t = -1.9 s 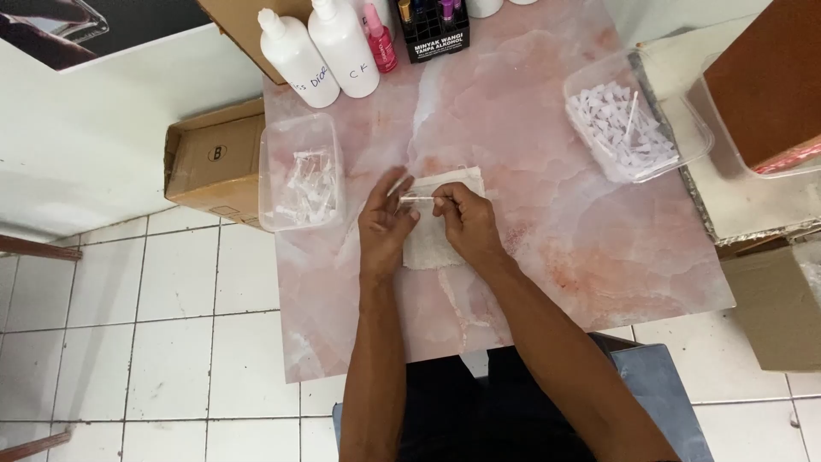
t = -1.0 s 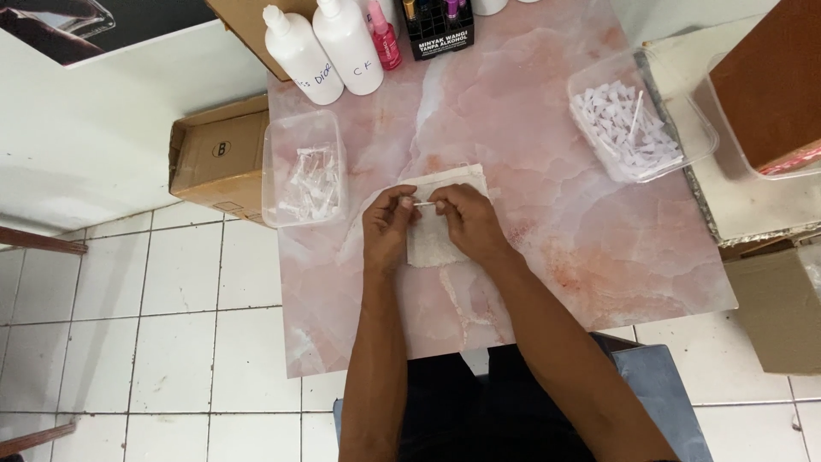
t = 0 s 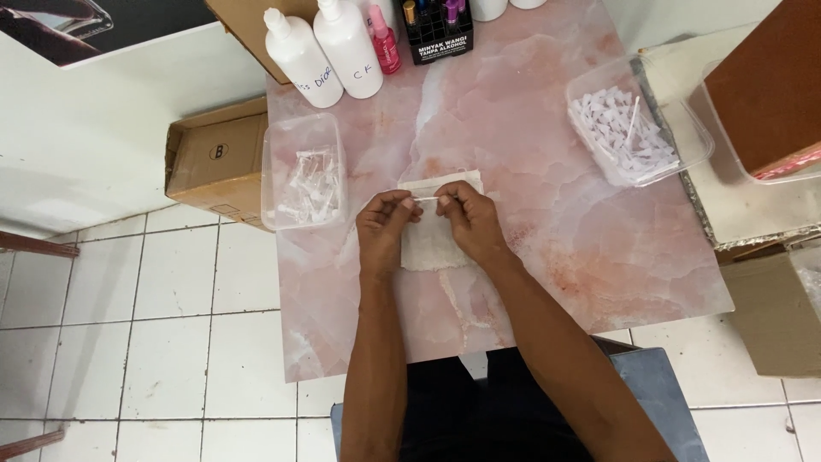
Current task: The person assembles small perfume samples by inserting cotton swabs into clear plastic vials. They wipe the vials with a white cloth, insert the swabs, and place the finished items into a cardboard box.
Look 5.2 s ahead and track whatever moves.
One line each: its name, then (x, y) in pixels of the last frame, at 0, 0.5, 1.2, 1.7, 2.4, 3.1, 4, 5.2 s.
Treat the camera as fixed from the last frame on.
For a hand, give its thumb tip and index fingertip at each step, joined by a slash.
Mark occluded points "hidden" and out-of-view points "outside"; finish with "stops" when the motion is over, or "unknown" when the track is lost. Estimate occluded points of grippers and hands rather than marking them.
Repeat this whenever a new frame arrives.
white cotton swab: (426, 199) (430, 186) hidden hidden (454, 201) (454, 201) hidden hidden
small clear plastic vial: hidden hidden hidden (436, 204) (554, 168) hidden (508, 164) (431, 197)
left hand: (411, 201)/(409, 195) (412, 198)/(400, 189) (440, 212)/(437, 193) (443, 215)/(426, 183) (577, 152)/(581, 149) (616, 177)/(603, 180) (504, 168)/(507, 159) (440, 212)/(430, 199)
right hand: (446, 198)/(435, 197) (449, 189)/(446, 182) (438, 199)/(430, 194) (446, 193)/(438, 187) (611, 147)/(609, 141) (626, 173)/(620, 172) (519, 162)/(512, 156) (430, 187)/(426, 186)

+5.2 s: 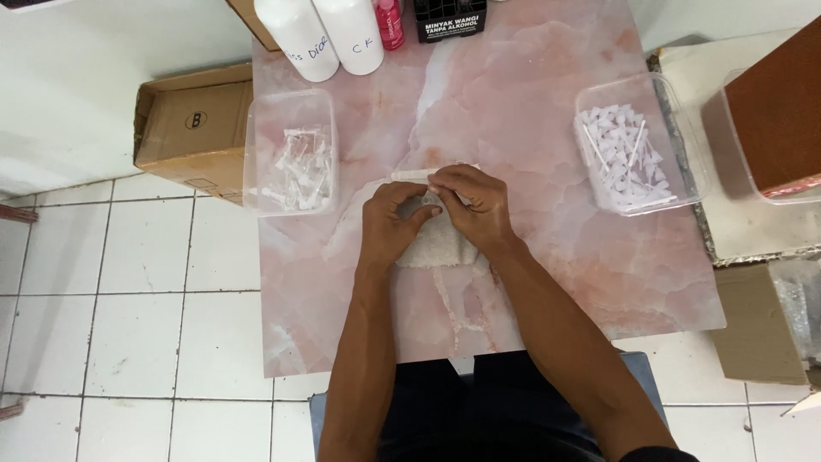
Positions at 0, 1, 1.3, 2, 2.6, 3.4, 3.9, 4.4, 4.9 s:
small clear plastic vial: (431, 191) (430, 204) hidden hidden hidden (436, 193) (416, 187) (342, 185) (289, 186)
left hand: (438, 208)/(429, 192) (436, 206)/(436, 191) (432, 206)/(431, 191) (431, 206)/(430, 195) (433, 208)/(435, 194) (439, 206)/(435, 185) (421, 192)/(412, 179) (354, 193)/(336, 181) (304, 194)/(288, 188)
right hand: (431, 181)/(427, 180) (436, 193)/(425, 192) (432, 195)/(423, 196) (426, 198)/(422, 200) (432, 201)/(429, 205) (446, 190)/(438, 177) (424, 205)/(426, 180) (357, 182)/(343, 172) (319, 185)/(286, 184)

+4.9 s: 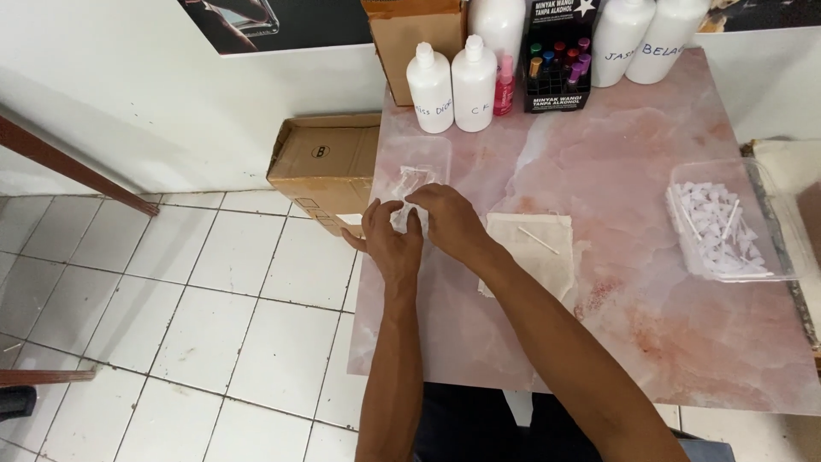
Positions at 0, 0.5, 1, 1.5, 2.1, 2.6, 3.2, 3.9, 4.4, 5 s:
left hand: (413, 215)/(403, 207) (418, 216)/(409, 205) (418, 216)/(413, 202) (568, 224)/(582, 210) outside outside outside outside outside outside
right hand: (431, 208)/(405, 203) (428, 211)/(406, 207) (450, 219)/(429, 204) (586, 228)/(582, 216) outside outside outside outside outside outside

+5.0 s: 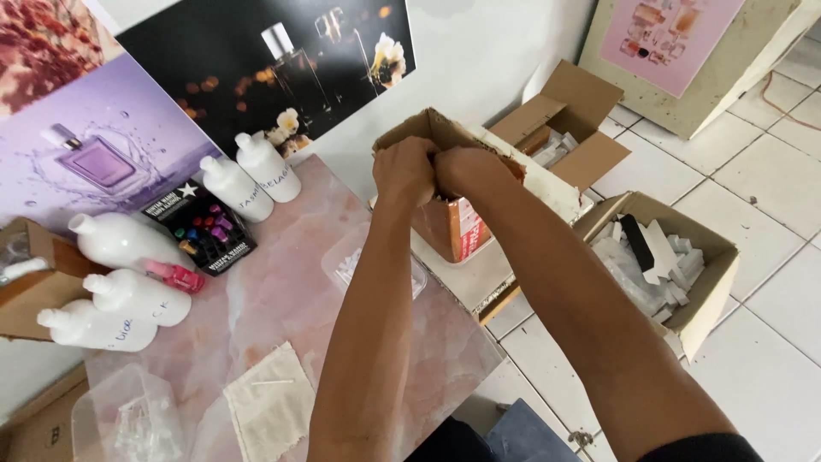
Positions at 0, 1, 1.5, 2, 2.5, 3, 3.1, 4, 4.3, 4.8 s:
white cotton swab: (272, 381) (272, 381) (272, 381) (272, 381) (272, 381) (306, 341) (309, 341) (308, 351) stops
white cloth: (272, 406) (272, 406) (272, 406) (272, 406) (272, 406) (272, 406) (272, 406) (252, 405) stops
small clear plastic vial: hidden hidden (427, 142) (268, 334) (218, 415) (242, 406) (243, 408) hidden hidden hidden
left hand: (416, 179)/(437, 170) (440, 105)/(441, 119) (415, 144)/(416, 124) (268, 337)/(255, 321) (223, 410)/(212, 403) (246, 405)/(236, 397) (247, 405)/(237, 398) (249, 411)/(242, 398) (252, 409)/(252, 401) (254, 414)/(251, 404)
right hand: (441, 171)/(440, 175) (449, 142)/(436, 132) (428, 152)/(437, 129) (275, 334)/(267, 320) (277, 379)/(276, 366) (323, 346)/(327, 349) (328, 345)/(332, 347) (266, 395)/(249, 391) (253, 404)/(255, 390) (257, 391)/(261, 390)

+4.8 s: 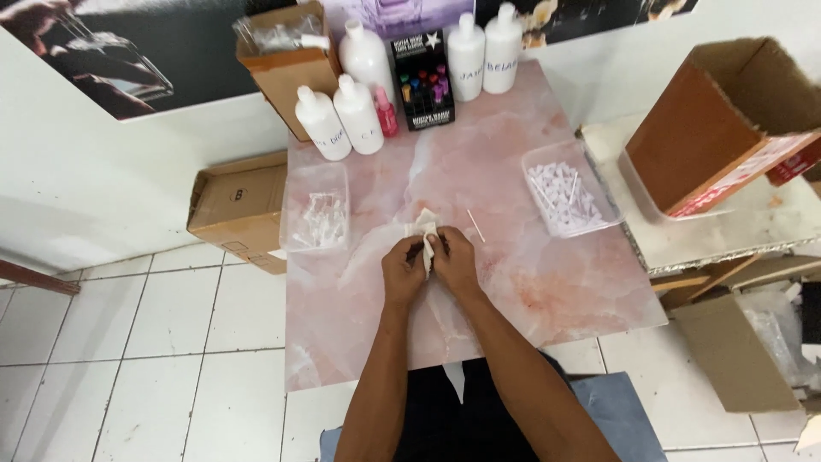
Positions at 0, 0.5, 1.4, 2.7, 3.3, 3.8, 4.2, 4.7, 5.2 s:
white cloth: (426, 239) (426, 244) (420, 250) (417, 240) (412, 258) (413, 253) (411, 245) (413, 247) (420, 253)
left hand: (424, 248)/(427, 239) (418, 250)/(423, 240) (419, 255)/(415, 243) (427, 254)/(419, 244) (409, 249)/(408, 237) (416, 246)/(409, 239) (421, 253)/(410, 245) (416, 251)/(409, 248) (417, 250)/(414, 240)
right hand: (430, 233)/(431, 234) (429, 234)/(431, 238) (425, 246)/(420, 240) (427, 238)/(420, 241) (420, 254)/(416, 237) (424, 242)/(422, 235) (414, 257)/(417, 236) (423, 255)/(417, 238) (424, 250)/(419, 240)

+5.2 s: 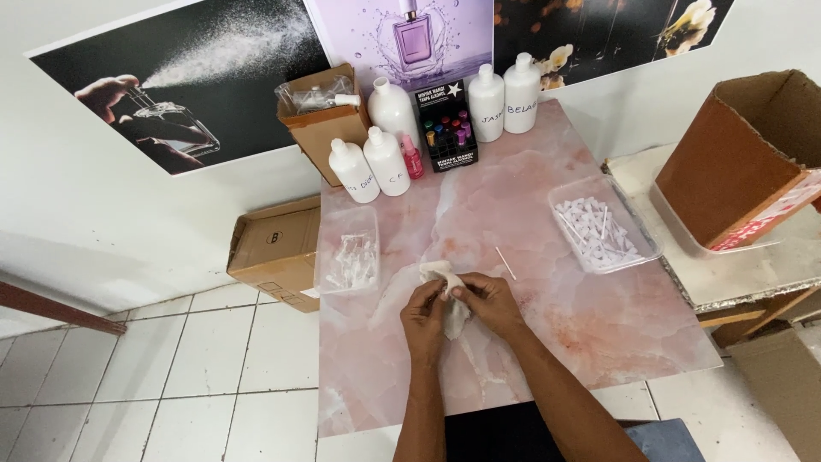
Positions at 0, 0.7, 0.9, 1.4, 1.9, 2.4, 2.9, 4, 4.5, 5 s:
white cloth: (449, 293) (454, 290) (449, 292) (460, 304) (449, 294) (448, 309) (452, 298) (445, 311) (444, 308) (450, 307)
left hand: (446, 290)/(443, 280) (450, 293)/(449, 279) (442, 296)/(449, 279) (458, 298)/(452, 295) (444, 294)/(443, 283) (438, 289)/(438, 283) (450, 294)/(449, 282) (430, 290)/(444, 294) (435, 292)/(443, 293) (438, 293)/(445, 284)
right hand: (453, 290)/(448, 280) (465, 273)/(453, 276) (458, 289)/(450, 279) (465, 280)/(460, 285) (453, 284)/(448, 283) (445, 299)/(448, 289) (456, 283)/(450, 281) (448, 301)/(447, 291) (449, 302)/(445, 287) (454, 296)/(448, 284)

